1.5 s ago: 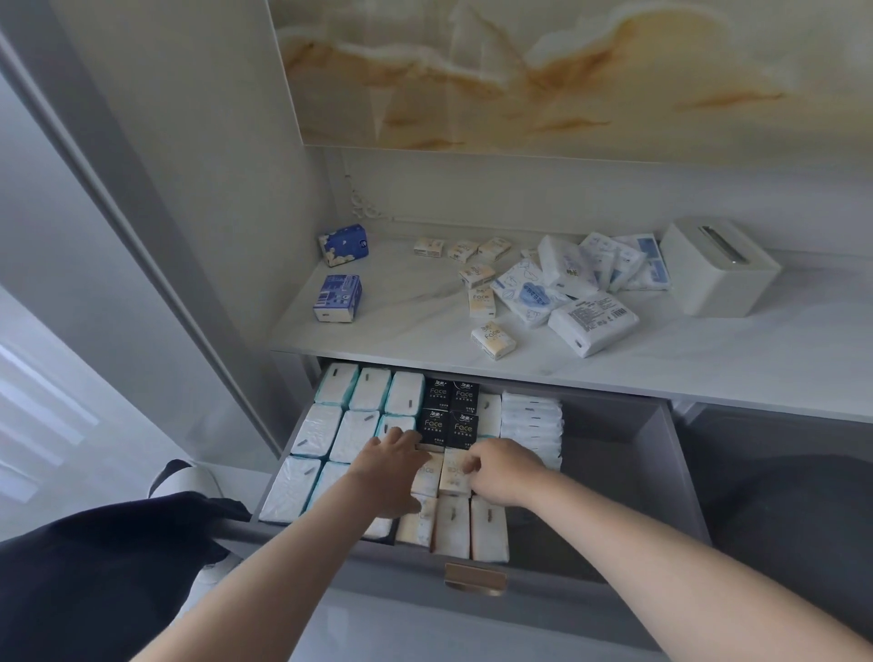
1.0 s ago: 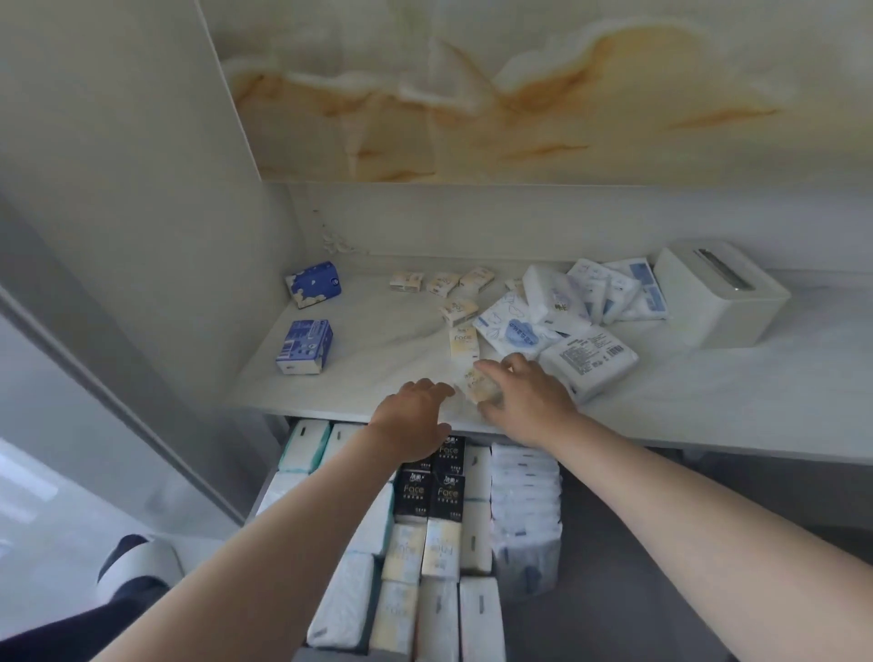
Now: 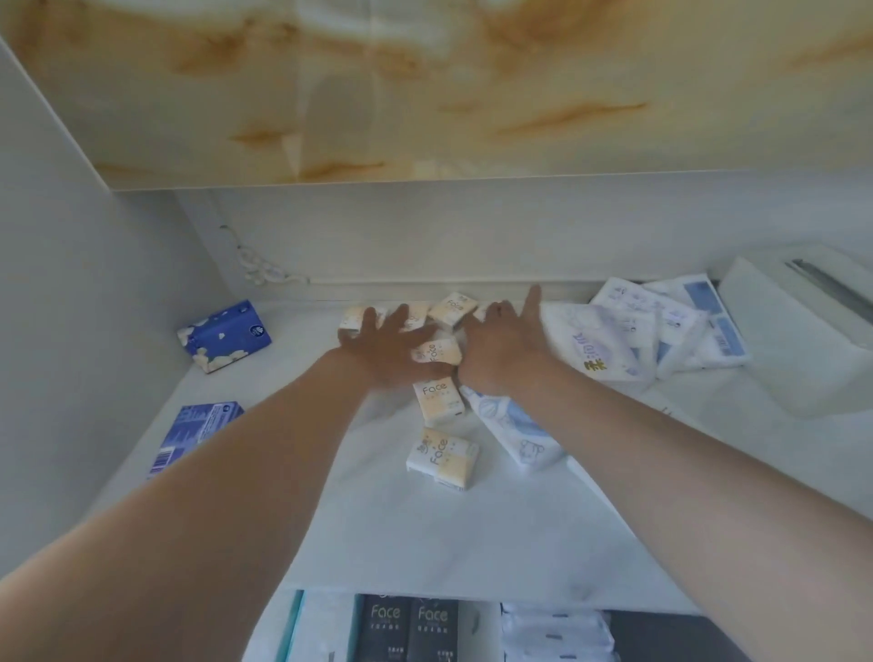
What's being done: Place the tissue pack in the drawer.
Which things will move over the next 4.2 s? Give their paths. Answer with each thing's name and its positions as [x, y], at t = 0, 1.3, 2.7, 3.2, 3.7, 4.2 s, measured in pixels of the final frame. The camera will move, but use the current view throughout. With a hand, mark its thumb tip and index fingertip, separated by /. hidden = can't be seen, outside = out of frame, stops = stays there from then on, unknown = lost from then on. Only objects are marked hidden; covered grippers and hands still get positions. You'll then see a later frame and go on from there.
small yellow pocket tissue pack: [357, 318] [275, 406] [273, 428] stops
small yellow pocket tissue pack: [413, 315] [336, 408] [314, 446] stops
small yellow pocket tissue pack: [453, 308] [410, 322] [405, 381] stops
small yellow pocket tissue pack: [438, 352] [379, 435] [352, 609] outside outside outside
small yellow pocket tissue pack: [438, 400] [382, 497] [313, 639] outside outside outside
small yellow pocket tissue pack: [443, 457] [443, 457] [421, 543] outside outside outside
small yellow pocket tissue pack: hidden [421, 402] [439, 536] outside outside outside
left hand: [453, 367]/[436, 318] [379, 469]/[371, 402] outside/[322, 602] outside outside outside
right hand: [463, 363]/[471, 317] [406, 377]/[402, 319] [421, 609]/[402, 526] outside outside outside

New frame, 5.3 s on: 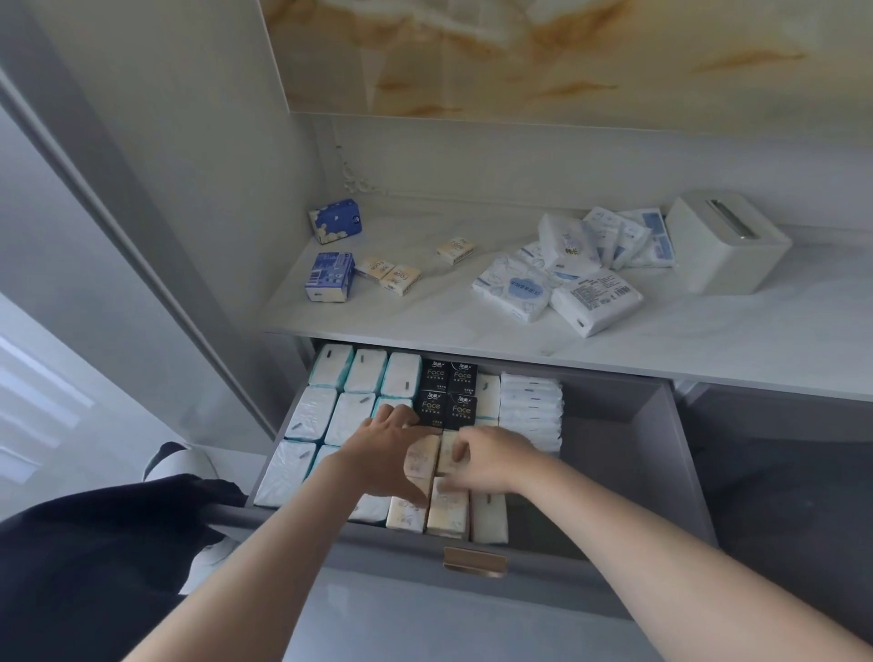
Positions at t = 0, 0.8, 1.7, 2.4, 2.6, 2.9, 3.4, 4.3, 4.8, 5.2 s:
small yellow pocket tissue pack: [375, 268] [375, 268] [375, 268] [366, 263] [371, 263] [380, 282] [396, 316] [433, 419] stops
small yellow pocket tissue pack: [400, 278] [400, 278] [400, 278] [404, 277] [410, 275] [423, 300] [428, 321] [452, 459] hidden hidden
small yellow pocket tissue pack: [456, 250] [456, 250] [456, 250] [447, 245] [444, 244] [438, 278] [435, 297] [465, 447] [474, 417] [467, 421]
left hand: [429, 502]/[435, 424] [434, 403]/[439, 379] [440, 444]/[442, 413] [411, 302]/[402, 259] [418, 299]/[411, 262] [419, 316]/[423, 273] [389, 319]/[403, 296] [439, 433]/[439, 410] [408, 417]/[438, 412] [431, 421]/[445, 394]
right hand: [436, 484]/[453, 460] [477, 416]/[454, 383] [477, 439]/[463, 446] [446, 281]/[435, 241] [439, 279]/[441, 238] [446, 282]/[434, 259] [437, 313]/[416, 278] [454, 486]/[451, 432] [470, 442]/[459, 395] [487, 424]/[468, 390]

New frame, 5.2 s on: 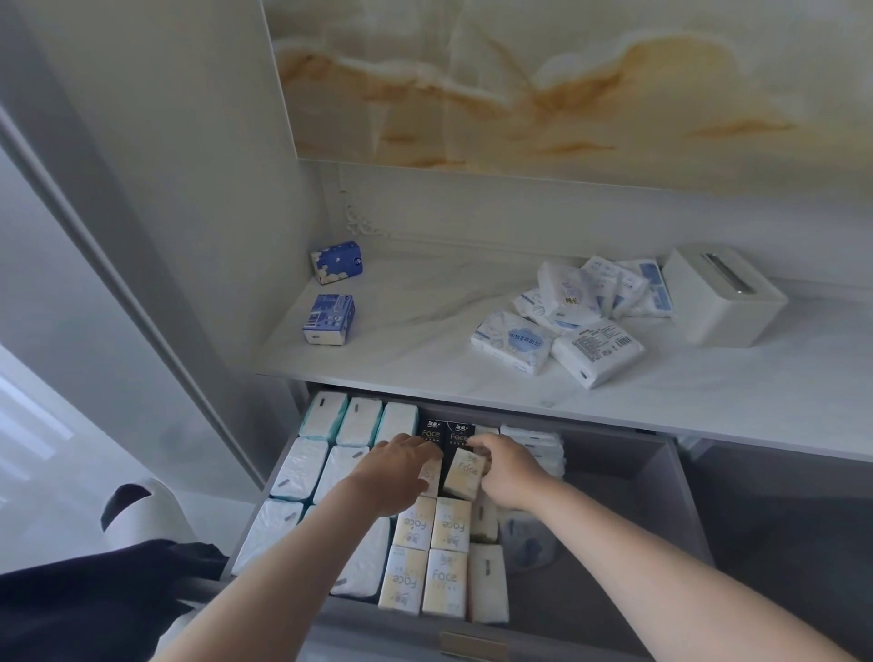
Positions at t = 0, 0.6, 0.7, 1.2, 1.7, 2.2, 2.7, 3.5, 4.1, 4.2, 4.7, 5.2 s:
thick white tissue pack: [567, 293] [567, 293] [567, 293] [567, 293] [567, 293] [538, 294] [553, 320] [553, 443] [557, 454] [567, 454] [614, 509] [591, 498]
thick white tissue pack with barcode: [597, 352] [597, 352] [597, 352] [597, 352] [597, 352] [597, 352] [608, 377] [588, 474] [595, 478] [612, 483] [608, 460] [608, 460]
left hand: [428, 475]/[444, 445] [454, 506]/[462, 445] [465, 518]/[465, 445] [507, 433]/[511, 391] [573, 317]/[562, 293] [544, 298]/[532, 304] [547, 323]/[537, 303] [547, 448]/[552, 417] [546, 455]/[560, 426] [559, 458]/[572, 426] [624, 514]/[624, 475] [582, 503]/[590, 474]
right hand: [487, 479]/[467, 441] [482, 500]/[466, 476] [482, 508]/[468, 478] [566, 380]/[545, 372] [620, 323]/[611, 300] [601, 329]/[569, 305] [629, 388]/[607, 348] [628, 486]/[608, 454] [634, 469]/[614, 449] [644, 453]/[620, 440] [659, 521]/[653, 497] [639, 497]/[633, 468]

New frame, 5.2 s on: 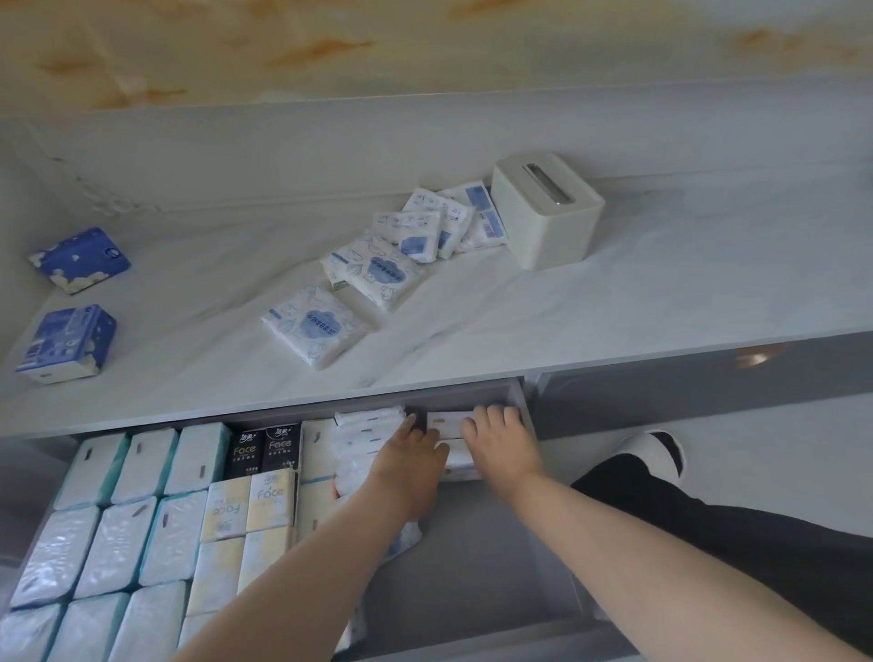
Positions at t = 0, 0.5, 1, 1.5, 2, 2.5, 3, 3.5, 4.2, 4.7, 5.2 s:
small yellow pocket tissue pack: [333, 270] [333, 270] [333, 270] [333, 270] [333, 270] [333, 270] [327, 271] [323, 283] [213, 387] [225, 454] [233, 456]
flat white tissue pack with blue logo: [315, 325] [315, 325] [315, 325] [315, 325] [301, 337] [292, 333] [282, 344] [276, 345] [195, 360] stops
flat white tissue pack with blue logo: [378, 270] [378, 270] [378, 270] [378, 270] [369, 274] [360, 312] [321, 325] [309, 332] [280, 327] stops
left hand: [431, 477]/[441, 440] [439, 472]/[444, 425] [431, 452]/[444, 422] [342, 362]/[349, 320] [307, 326]/[293, 306] [265, 291]/[262, 278] [300, 353]/[293, 317] [283, 356]/[280, 317] [196, 398]/[196, 377] [198, 461]/[202, 413] [218, 466]/[223, 430]
right hand: [493, 449]/[483, 420] [484, 446]/[473, 416] [478, 446]/[467, 423] [412, 342]/[393, 319] [359, 313]/[376, 257] [388, 305]/[378, 304] [330, 290]/[324, 262] [344, 295]/[330, 285] [222, 379]/[220, 358] [228, 434]/[213, 437] [264, 452]/[234, 430]

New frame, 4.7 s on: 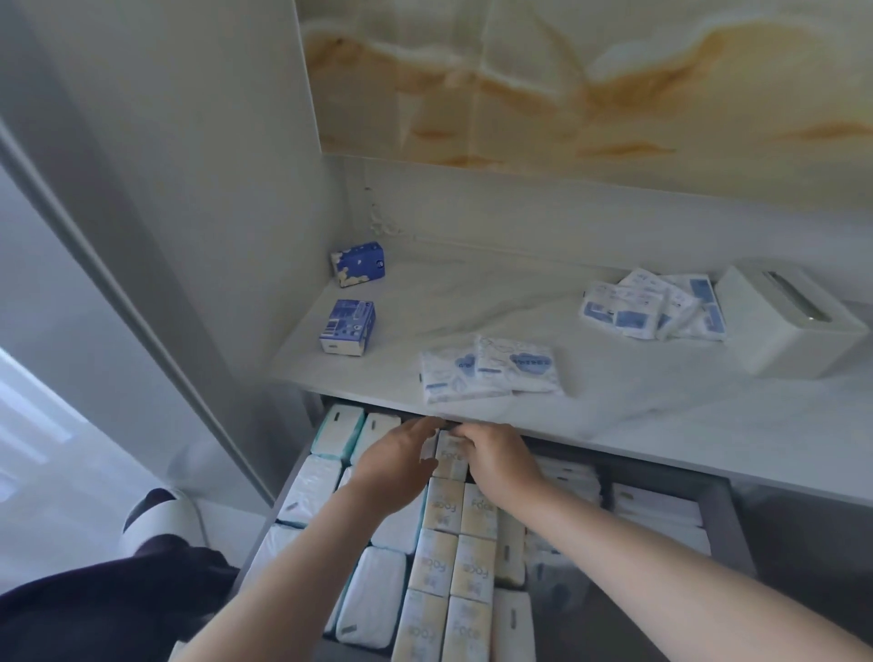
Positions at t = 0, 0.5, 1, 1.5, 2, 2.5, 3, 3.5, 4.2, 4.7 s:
flat white tissue pack with blue logo: [453, 374] [453, 374] [453, 368] [443, 375] [518, 403] [611, 619] [575, 593] [580, 582] [575, 580] [583, 585]
flat white tissue pack with blue logo: [518, 364] [518, 364] [509, 363] [473, 367] [531, 396] [616, 614] [574, 606] [577, 596] [573, 595] [580, 598]
left hand: [434, 455]/[443, 415] [445, 464]/[446, 434] [441, 385]/[432, 357] [455, 374]/[412, 350] [501, 408]/[515, 339] [604, 597]/[618, 540] [545, 598]/[553, 565] [555, 587]/[572, 521] [550, 589]/[571, 525] [573, 598]/[582, 524]
right hand: [463, 440]/[446, 438] [483, 466]/[455, 438] [521, 402]/[505, 359] [497, 376]/[488, 355] [538, 419]/[534, 358] [643, 613]/[657, 593] [594, 626]/[588, 626] [595, 617]/[588, 543] [550, 613]/[575, 592] [626, 603]/[616, 520]

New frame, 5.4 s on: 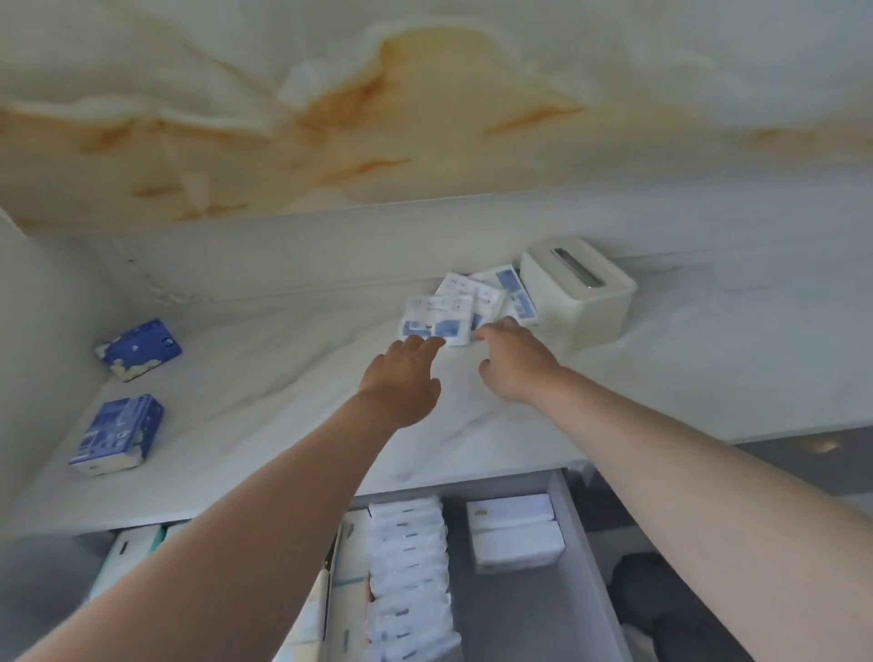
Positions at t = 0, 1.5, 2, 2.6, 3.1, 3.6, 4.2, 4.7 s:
small yellow pocket tissue pack: hidden [480, 285] [482, 303] [396, 335] [292, 517] [326, 533] [307, 539] hidden
flat white tissue pack with blue labels: [476, 299] [327, 375] hidden hidden [335, 380] stops
flat white tissue pack with blue labels: [509, 293] [438, 341] [432, 342] [350, 361] [245, 519] [241, 603] [256, 601] [282, 602]
left hand: [435, 374]/[438, 332] [451, 338]/[446, 299] [431, 347]/[435, 329] [328, 378]/[353, 362] [195, 587]/[239, 549] [212, 632]/[230, 596] [234, 599]/[213, 532] [227, 613]/[234, 572]
right hand: [489, 360]/[478, 330] [490, 307]/[483, 277] [488, 307]/[493, 291] [389, 355]/[402, 327] [297, 514]/[280, 490] [336, 533]/[348, 502] [328, 542]/[322, 528] [247, 594]/[249, 576]

